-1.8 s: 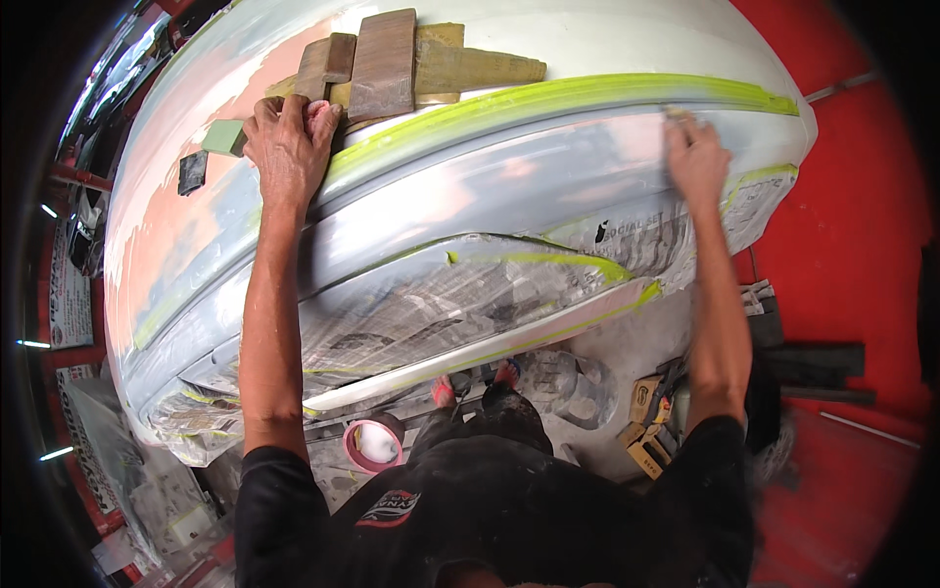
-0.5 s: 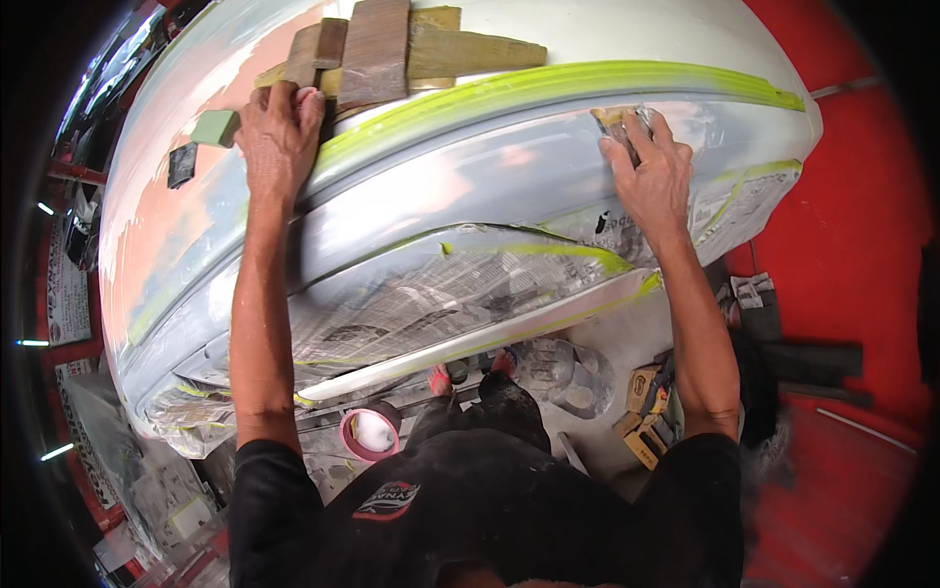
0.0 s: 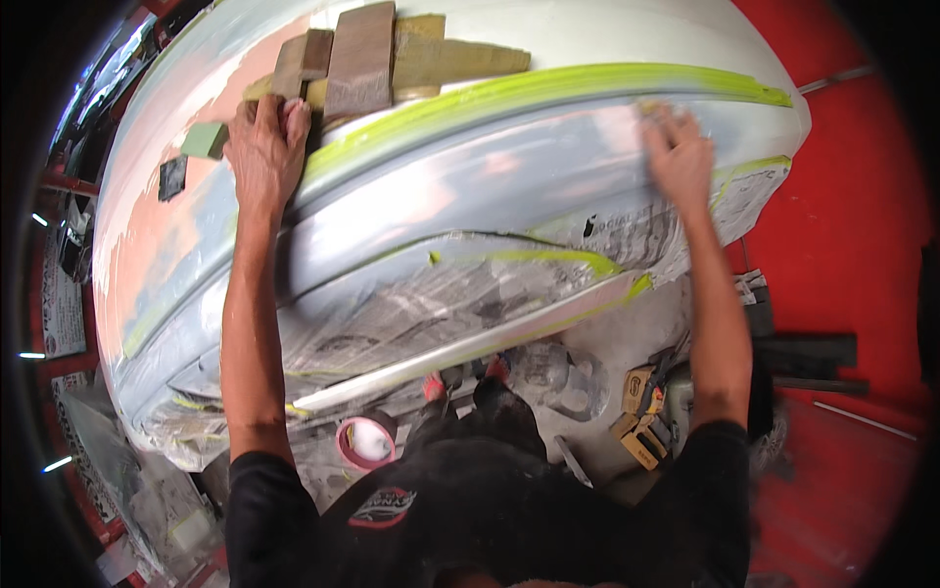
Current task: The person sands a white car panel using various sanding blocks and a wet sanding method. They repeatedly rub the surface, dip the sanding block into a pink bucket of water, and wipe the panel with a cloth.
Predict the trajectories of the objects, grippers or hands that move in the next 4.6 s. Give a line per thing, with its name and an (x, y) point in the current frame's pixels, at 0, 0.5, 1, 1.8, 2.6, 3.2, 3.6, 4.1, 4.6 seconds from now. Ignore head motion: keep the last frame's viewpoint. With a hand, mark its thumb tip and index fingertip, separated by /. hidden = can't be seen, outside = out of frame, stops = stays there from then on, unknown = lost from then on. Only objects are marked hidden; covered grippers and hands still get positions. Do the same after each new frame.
pink cloth: (294, 109) (298, 105) (292, 109) (292, 109) (292, 115) (298, 104) (296, 103) (289, 106) (266, 113)
yellow-backed sandpaper sheet: (655, 110) (672, 103) (615, 119) (615, 133) (597, 137) (659, 101) (663, 102) (622, 119) (580, 124)
left hand: (305, 110)/(288, 109) (308, 108)/(287, 112) (300, 105)/(279, 105) (302, 107)/(283, 105) (304, 107)/(285, 110) (308, 102)/(288, 104) (307, 101)/(287, 102) (302, 102)/(275, 105) (288, 106)/(266, 109)
right hand: (641, 132)/(653, 109) (662, 117)/(675, 101) (609, 137)/(629, 111) (602, 157)/(624, 133) (620, 141)/(635, 115) (645, 121)/(665, 101) (642, 123)/(662, 105) (614, 136)/(637, 113) (585, 147)/(607, 117)

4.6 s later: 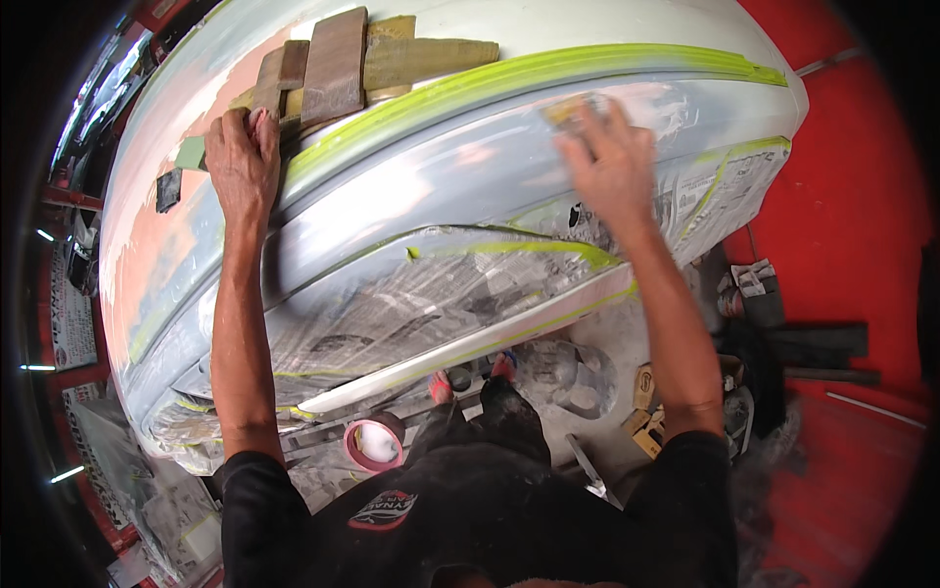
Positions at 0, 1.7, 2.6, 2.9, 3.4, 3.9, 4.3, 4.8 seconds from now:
pink cloth: (257, 118) (540, 46) (464, 34) (438, 33) hidden hidden hidden hidden
yellow-backed sandpaper sheet: (568, 112) (678, 119) (599, 109) (612, 106) (635, 99) (669, 90) (642, 97) (603, 107)
brown wooden sanding block: hidden (691, 134) (612, 127) (627, 126) hidden hidden hidden (621, 130)
left hand: (277, 109)/(257, 114) (536, 41)/(512, 38) (532, 40)/(514, 35) (533, 38)/(514, 32) (526, 42)/(509, 37) (530, 44)/(511, 40) (532, 40)/(513, 35) (526, 38)/(506, 35)
right hand: (575, 134)/(597, 104) (685, 150)/(683, 114) (607, 139)/(606, 97) (608, 133)/(618, 97) (636, 122)/(645, 95) (664, 108)/(673, 92) (636, 121)/(645, 96) (612, 124)/(621, 96)

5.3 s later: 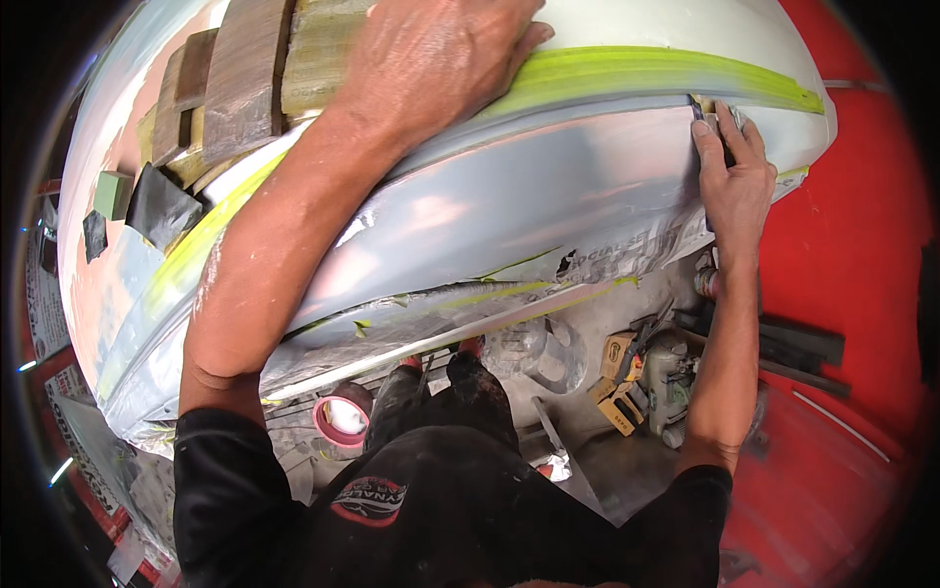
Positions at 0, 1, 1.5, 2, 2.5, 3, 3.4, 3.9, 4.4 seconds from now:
yellow-backed sandpaper sheet: (707, 109) (633, 114) (713, 110) (570, 152) (658, 133) (700, 114) (709, 109) (580, 124) (678, 106)
brown wooden sanding block: hidden hidden hidden (583, 185) hidden hidden hidden (596, 158) hidden
right hand: (692, 131)/(709, 103) (623, 153)/(643, 113) (701, 125)/(715, 107) (554, 198)/(578, 150) (634, 165)/(660, 130) (671, 143)/(697, 122) (692, 128)/(709, 107) (570, 169)/(595, 121) (664, 133)/(685, 103)

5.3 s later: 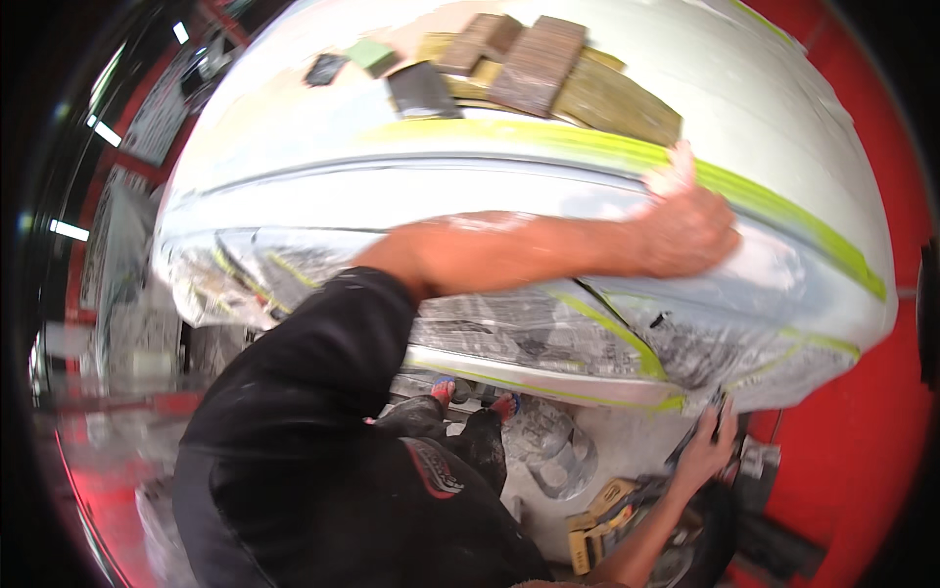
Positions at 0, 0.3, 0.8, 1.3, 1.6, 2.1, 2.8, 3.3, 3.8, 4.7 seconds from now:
pink cloth: (671, 171) (748, 202) (495, 167) (384, 121) (329, 105) stops
yellow-backed sandpaper sheet: (702, 426) (661, 423) (651, 373) (559, 199) (497, 196) (445, 323) (500, 402) (572, 430) (530, 427) (461, 404)
brown wooden sanding block: hidden hidden hidden (577, 215) (512, 218) (458, 327) (525, 406) hidden hidden (486, 414)
left hand: (714, 251)/(707, 241) (778, 268)/(770, 260) (528, 225)/(520, 216) (350, 65)/(338, 59) (458, 206)/(467, 190) (424, 299)/(439, 300) (454, 280)/(449, 200) (688, 307)/(712, 230) (531, 297)/(560, 212) (293, 267)/(277, 200)
right hand: (712, 411)/(728, 399) (671, 407)/(692, 388) (655, 357)/(675, 326) (547, 226)/(573, 175) (478, 219)/(522, 173) (431, 340)/(469, 288) (529, 375)/(509, 341) (610, 414)/(577, 385) (576, 417)/(548, 375) (504, 399)/(502, 343)

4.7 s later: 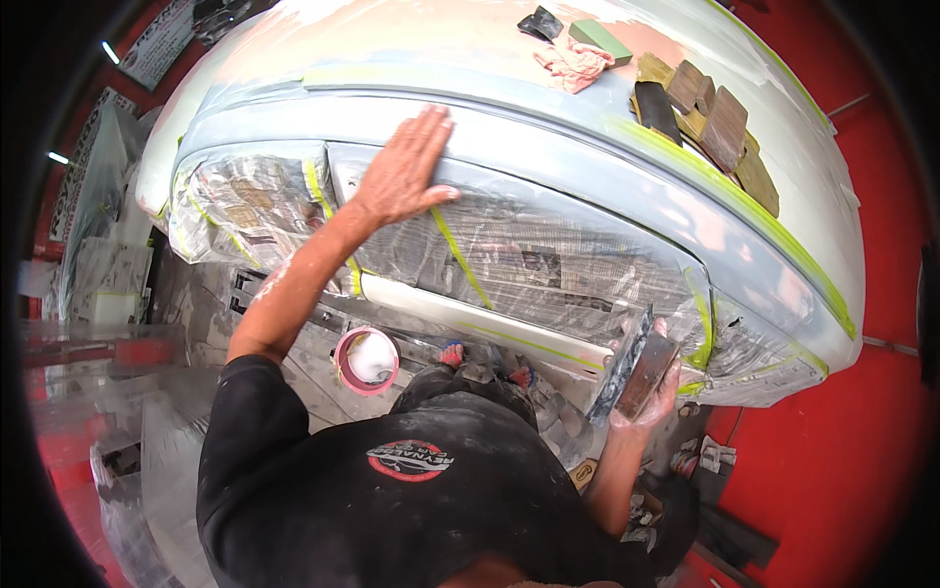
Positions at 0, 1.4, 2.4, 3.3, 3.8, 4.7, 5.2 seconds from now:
yellow-backed sandpaper sheet: (621, 367) (641, 359) (640, 342) (659, 365) (669, 260) (717, 194) (743, 120)
brown wooden sanding block: (646, 376) (663, 365) (665, 351) (678, 370) (691, 262) (727, 211) (788, 169)
left hand: (460, 201)/(444, 119) (581, 234)/(562, 153) (434, 141)/(387, 98) (494, 161)/(482, 119) (669, 249)/(658, 218) (732, 172)/(735, 181) (731, 88)/(736, 94)
right hand: (677, 364)/(659, 321) (694, 355)/(673, 315) (693, 341)/(672, 302) (711, 361)/(691, 323) (702, 258)/(706, 236) (747, 187)/(758, 180) (809, 148)/(794, 146)

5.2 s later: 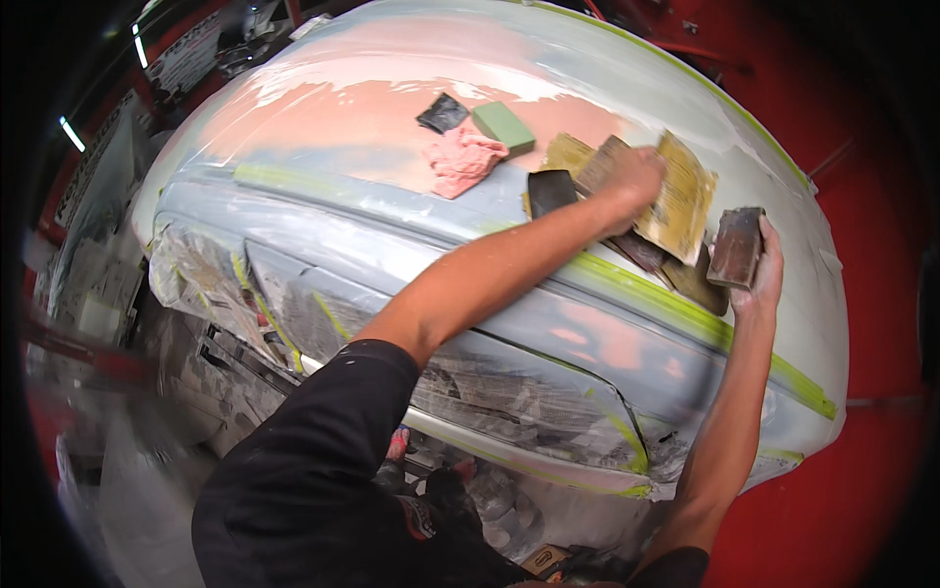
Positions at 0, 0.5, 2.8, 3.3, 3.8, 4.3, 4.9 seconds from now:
yellow-backed sandpaper sheet: (676, 197) (648, 131) hidden hidden hidden hidden hidden
brown wooden sanding block: (736, 247) (713, 241) (713, 267) stops
left hand: (660, 160)/(668, 167) (622, 104)/(634, 103) unknown
right hand: (759, 217)/(741, 218) (702, 232)/(717, 214) (699, 398)/(722, 382) (702, 386)/(723, 377) stops

